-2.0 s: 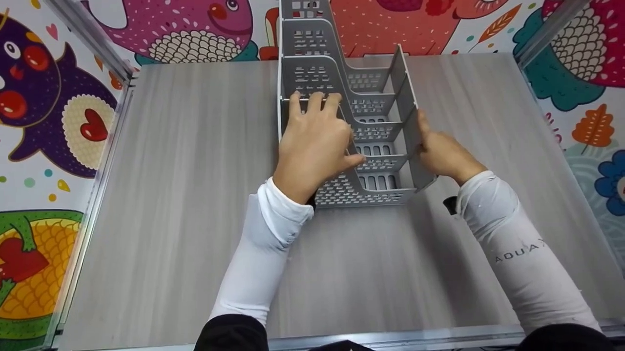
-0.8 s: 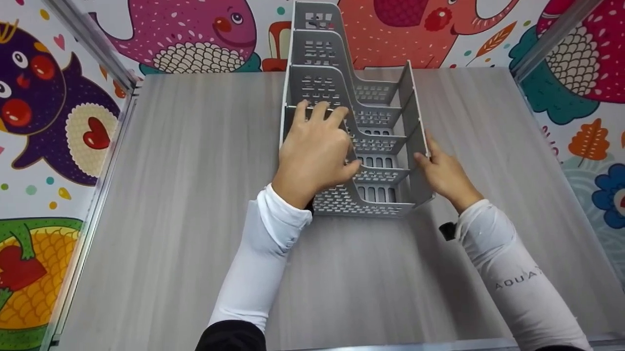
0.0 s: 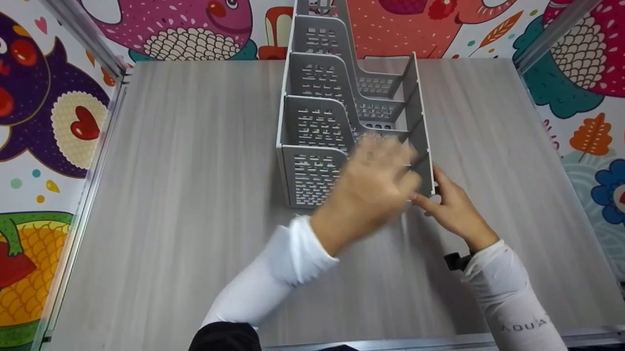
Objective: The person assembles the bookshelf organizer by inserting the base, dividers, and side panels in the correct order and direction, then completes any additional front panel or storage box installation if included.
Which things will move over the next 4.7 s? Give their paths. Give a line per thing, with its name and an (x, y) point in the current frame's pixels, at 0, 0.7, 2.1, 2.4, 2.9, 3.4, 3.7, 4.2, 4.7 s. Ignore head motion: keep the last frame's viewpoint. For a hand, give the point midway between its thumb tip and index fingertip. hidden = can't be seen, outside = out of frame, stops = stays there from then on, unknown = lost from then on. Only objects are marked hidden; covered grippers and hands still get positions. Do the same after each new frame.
left hand: (404, 182) (405, 209) (407, 211) stops
right hand: (417, 180) (417, 195) (419, 195) (419, 196) (417, 196) (413, 198) (413, 195) (409, 196) (422, 142)

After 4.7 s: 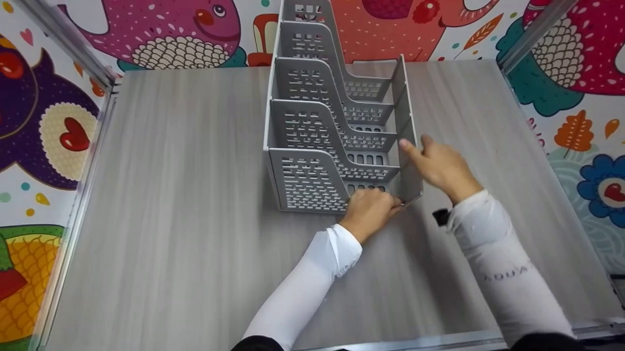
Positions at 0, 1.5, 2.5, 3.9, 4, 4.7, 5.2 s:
gray slotted file organizer: (335, 131) (337, 125) (339, 125) (334, 123) (335, 123) (336, 123) (350, 110)
long gray plastic front panel: (407, 129) (403, 128) (400, 130) (395, 138) (395, 137) (398, 151) (388, 176)
left hand: (401, 213) (323, 119) (326, 123) (326, 123) (327, 123) (316, 108) (291, 69)
right hand: (410, 143) (400, 107) (397, 117) (390, 119) (390, 119) (378, 148) (377, 171)

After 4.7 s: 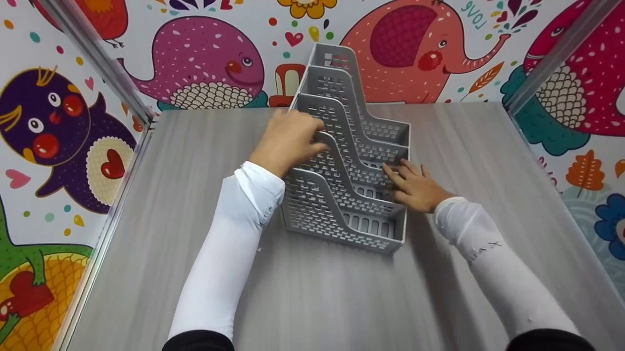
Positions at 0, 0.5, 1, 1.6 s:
gray slotted file organizer: (345, 158) (357, 147) (361, 119) (358, 100)
long gray plastic front panel: (405, 185) (396, 209) (366, 187) (361, 163)
left hand: (326, 145) (304, 112) (307, 177) (316, 199)
right hand: (386, 182) (385, 204) (355, 175) (350, 153)

